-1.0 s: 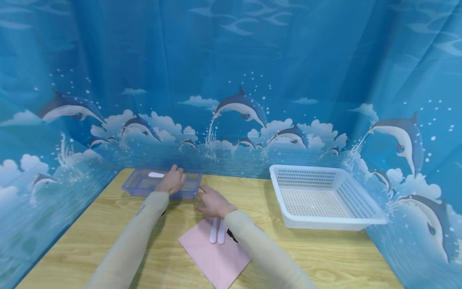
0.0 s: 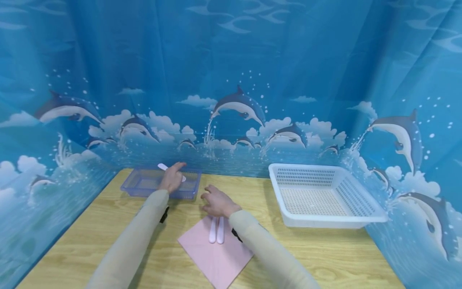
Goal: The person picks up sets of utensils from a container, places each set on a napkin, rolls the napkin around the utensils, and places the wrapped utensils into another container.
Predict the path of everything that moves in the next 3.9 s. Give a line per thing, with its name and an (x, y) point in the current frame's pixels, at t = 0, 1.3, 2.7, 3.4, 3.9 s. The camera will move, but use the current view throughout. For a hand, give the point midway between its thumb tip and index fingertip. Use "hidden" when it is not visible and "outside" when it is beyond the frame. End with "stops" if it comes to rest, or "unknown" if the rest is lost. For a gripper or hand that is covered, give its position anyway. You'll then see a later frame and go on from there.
white plastic spoon: (172, 172) (185, 168) (200, 176) (208, 187) (219, 204)
left hand: (181, 168) (189, 167) (206, 173) (216, 179) (224, 188)
right hand: (200, 203) (210, 200) (222, 213) (231, 222) (239, 234)

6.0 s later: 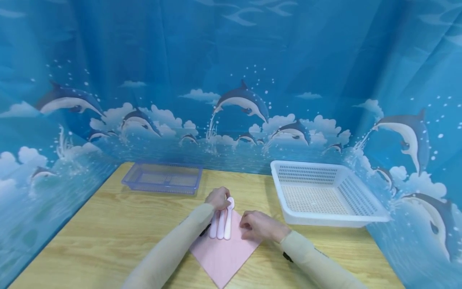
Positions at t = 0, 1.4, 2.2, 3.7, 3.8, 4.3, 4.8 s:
pink napkin: (222, 243) (222, 243) (222, 243) (222, 224) stops
left hand: (228, 203) (218, 218) (200, 255) (206, 228) (206, 225) (207, 220) (207, 218)
right hand: (240, 233) (238, 237) (240, 239) (236, 228) (235, 226) (234, 219) (235, 218)

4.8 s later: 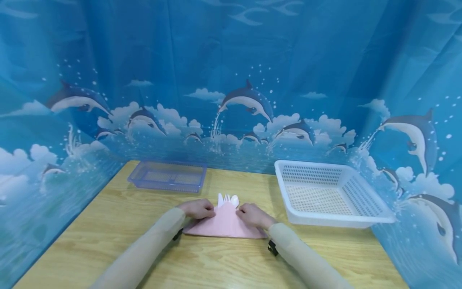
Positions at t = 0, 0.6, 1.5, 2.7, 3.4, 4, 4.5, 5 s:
left hand: (211, 216) (213, 217) (216, 216) (229, 224) stops
right hand: (239, 217) (235, 216) (226, 219) (234, 222) (234, 225) stops

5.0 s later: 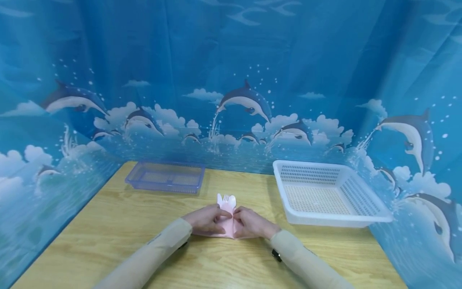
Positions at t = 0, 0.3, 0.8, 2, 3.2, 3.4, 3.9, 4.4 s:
pink napkin: (227, 225) (227, 225) (229, 224) (226, 225) (220, 223) stops
left hand: (228, 226) (228, 226) (229, 226) (227, 227) (220, 219) (217, 218) (214, 227) (211, 228)
right hand: (232, 227) (232, 227) (236, 225) (229, 225) (225, 226) (221, 221) (218, 216) (217, 216)

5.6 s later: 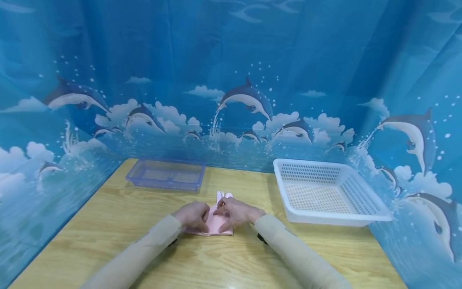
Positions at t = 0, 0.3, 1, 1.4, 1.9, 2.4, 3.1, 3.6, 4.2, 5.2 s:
left hand: (205, 229) (206, 231) (207, 228) (214, 222) (212, 219) (212, 215) (212, 216) (213, 219) (211, 224) (207, 231)
right hand: (216, 224) (215, 223) (212, 218) (212, 217) (215, 214) (216, 213) (216, 213) (217, 212) (217, 213) (214, 218)

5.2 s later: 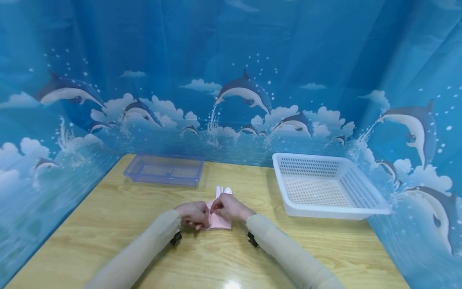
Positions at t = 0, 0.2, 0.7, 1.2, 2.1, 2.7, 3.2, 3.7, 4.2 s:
pink napkin: (216, 218) (216, 218) (214, 218) (216, 218) (220, 217) (223, 217) (224, 216) stops
left hand: (206, 227) (205, 226) (200, 216) (208, 217) (215, 219) (221, 217) (220, 225) (221, 224) (222, 222)
right hand: (213, 213) (213, 213) (212, 213) (213, 212) (218, 211) (220, 211) (223, 208) (227, 207) (229, 211)

